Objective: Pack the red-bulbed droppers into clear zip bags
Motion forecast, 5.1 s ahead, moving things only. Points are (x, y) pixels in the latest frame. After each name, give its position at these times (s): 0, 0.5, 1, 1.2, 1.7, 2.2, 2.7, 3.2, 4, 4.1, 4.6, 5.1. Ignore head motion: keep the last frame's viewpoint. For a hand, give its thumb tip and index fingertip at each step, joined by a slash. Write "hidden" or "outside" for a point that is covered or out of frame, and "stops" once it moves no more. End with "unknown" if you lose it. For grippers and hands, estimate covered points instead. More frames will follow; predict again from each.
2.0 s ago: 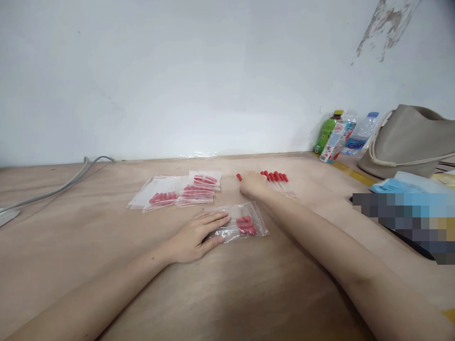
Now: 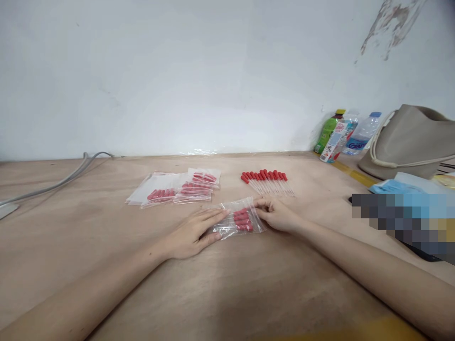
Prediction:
clear zip bag of droppers: (237, 219) (237, 219) (238, 219) (237, 218) (237, 219) (236, 217) (237, 218) (237, 218) (236, 175) (231, 176) (226, 179) (226, 179)
red-bulbed dropper: (247, 182) (247, 181) (270, 180) (272, 189) (263, 197) (239, 208) (235, 209) (235, 209) hidden hidden hidden hidden
left hand: (219, 235)/(231, 213) (219, 235)/(230, 216) (220, 235)/(230, 215) (220, 235)/(230, 215) (219, 236)/(230, 214) (219, 235)/(230, 213) (219, 235)/(231, 212) (218, 235)/(231, 216) (212, 220)/(217, 202) (200, 205)/(203, 195) (148, 184)/(142, 182) (142, 188)/(136, 189)
right hand: (250, 210)/(248, 215) (245, 183)/(249, 183) (267, 174)/(274, 169) (270, 186)/(278, 181) (263, 194)/(268, 194) (249, 205)/(240, 208) (244, 204)/(249, 206) (244, 208)/(248, 212) (244, 169)/(246, 168) (237, 174)/(238, 171) (232, 200)/(233, 203) (239, 203)/(241, 204)

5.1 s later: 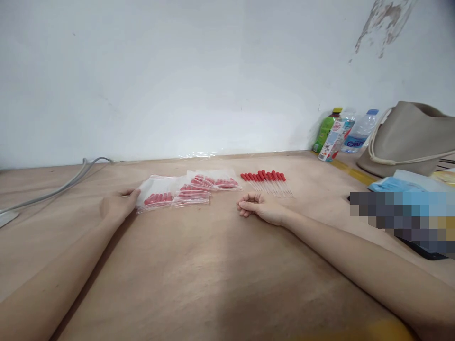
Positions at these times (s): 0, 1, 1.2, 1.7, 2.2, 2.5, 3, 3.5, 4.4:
clear zip bag: (144, 191) (232, 220) (232, 221) (237, 220) (239, 219) (238, 218) (236, 219) (237, 220) (240, 220)
red-bulbed dropper: hidden hidden hidden (260, 176) (273, 193) (270, 195) (256, 210) (244, 225) (240, 227)
left hand: (141, 192)/(136, 194) (216, 235)/(225, 235) (222, 248)/(229, 225) (220, 241)/(234, 226) (221, 242)/(234, 226) (221, 241)/(234, 223) (221, 240)/(232, 216) (221, 236)/(231, 217) (220, 234)/(232, 222)
right hand: (238, 205)/(240, 206) (255, 184)/(254, 186) (248, 181)/(250, 183) (259, 177)/(262, 177) (268, 190)/(278, 184) (269, 190)/(274, 191) (260, 214)/(261, 208) (253, 214)/(256, 221) (251, 183)/(255, 185)

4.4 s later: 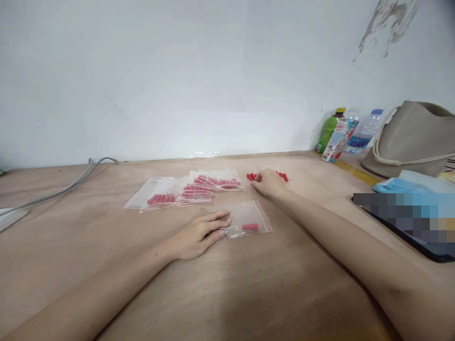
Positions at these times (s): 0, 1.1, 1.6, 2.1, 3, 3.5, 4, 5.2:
red-bulbed dropper: (259, 181) (266, 201) (246, 217) (243, 222) stops
red-bulbed dropper: hidden hidden hidden hidden (261, 175) (268, 199) (249, 214) (241, 217)
left hand: (223, 233)/(234, 221) (223, 235)/(232, 214) (224, 234)/(231, 214) (225, 234)/(232, 218) (225, 235)/(233, 218) (225, 234)/(233, 212) (225, 233)/(234, 212) (225, 234)/(235, 217)
right hand: (253, 183)/(257, 185) (271, 193)/(272, 193) (257, 219)/(259, 220) (264, 193)/(264, 193) (261, 176)/(265, 178) (270, 191)/(276, 193) (257, 215)/(256, 214) (259, 171)/(262, 174)

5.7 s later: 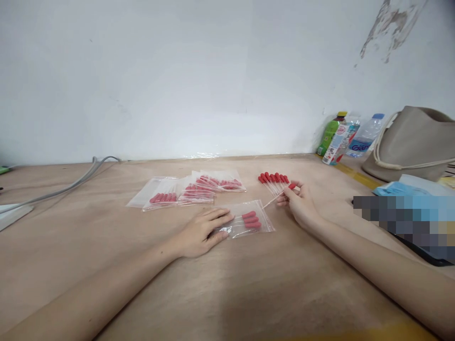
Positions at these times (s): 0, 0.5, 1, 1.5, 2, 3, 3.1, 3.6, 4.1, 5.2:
clear zip bag: (245, 219) (244, 218) (244, 218) (243, 218) (244, 218) (243, 218) (243, 218) (242, 218) (241, 218) (243, 174)
red-bulbed dropper: (284, 192) (271, 201) (249, 211) (241, 213) (241, 213) (241, 213) (241, 213) hidden hidden hidden
red-bulbed dropper: hidden hidden hidden hidden (269, 178) (268, 198) (262, 202) (245, 211) (239, 208) hidden
right hand: (283, 188)/(292, 184) (274, 196)/(278, 195) (258, 210)/(257, 211) (264, 197)/(263, 197) (264, 179)/(268, 181) (272, 192)/(278, 191) (267, 196)/(272, 194) (257, 208)/(250, 205) (248, 204)/(253, 205) (255, 168)/(254, 167)

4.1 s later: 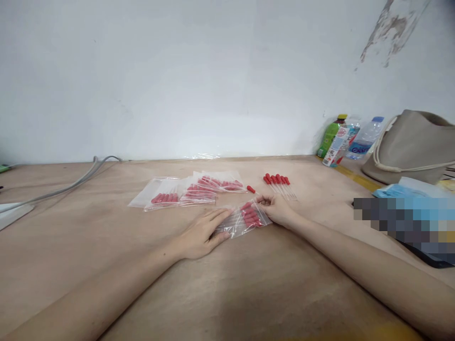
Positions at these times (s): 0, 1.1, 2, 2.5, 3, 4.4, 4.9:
clear zip bag: (243, 219) (244, 175) (233, 181) stops
clear zip bag: hidden hidden (148, 190) (159, 159) (236, 228) (238, 220) (239, 219)
red-bulbed dropper: (256, 193) (256, 193) (259, 194) (269, 194) (279, 197) (255, 216) (246, 224)
left hand: (228, 234)/(234, 210) (226, 234)/(234, 219) (153, 192)/(145, 192) (145, 167)/(145, 161) (218, 219)/(225, 209) (227, 235)/(234, 216) (226, 235)/(235, 223)
right hand: (250, 205)/(255, 206) (256, 169)/(256, 168) (259, 193)/(260, 188) (271, 196)/(266, 191) (275, 192)/(286, 179) (261, 221)/(261, 214) (259, 220)/(251, 226)

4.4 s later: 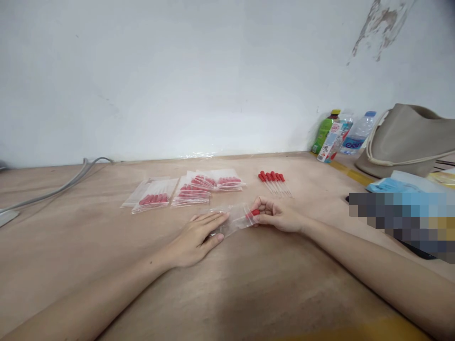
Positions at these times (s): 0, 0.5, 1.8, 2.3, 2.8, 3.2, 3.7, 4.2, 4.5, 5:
red-bulbed dropper: (249, 215) (240, 223) stops
red-bulbed dropper: hidden hidden (273, 173) (267, 194) (266, 199) (244, 216) (238, 222) stops
red-bulbed dropper: hidden (256, 192) (256, 192) (256, 192) (256, 192) (256, 192) (256, 192) (255, 191) (275, 182) (281, 188)
right hand: (255, 220)/(255, 213) (252, 219)/(245, 225) (269, 175)/(272, 180) (269, 188)/(273, 185) (271, 195)/(275, 193) (254, 217)/(254, 216) (261, 190)/(261, 189) (256, 190)/(254, 186) (274, 177)/(272, 181) (278, 185)/(287, 183)

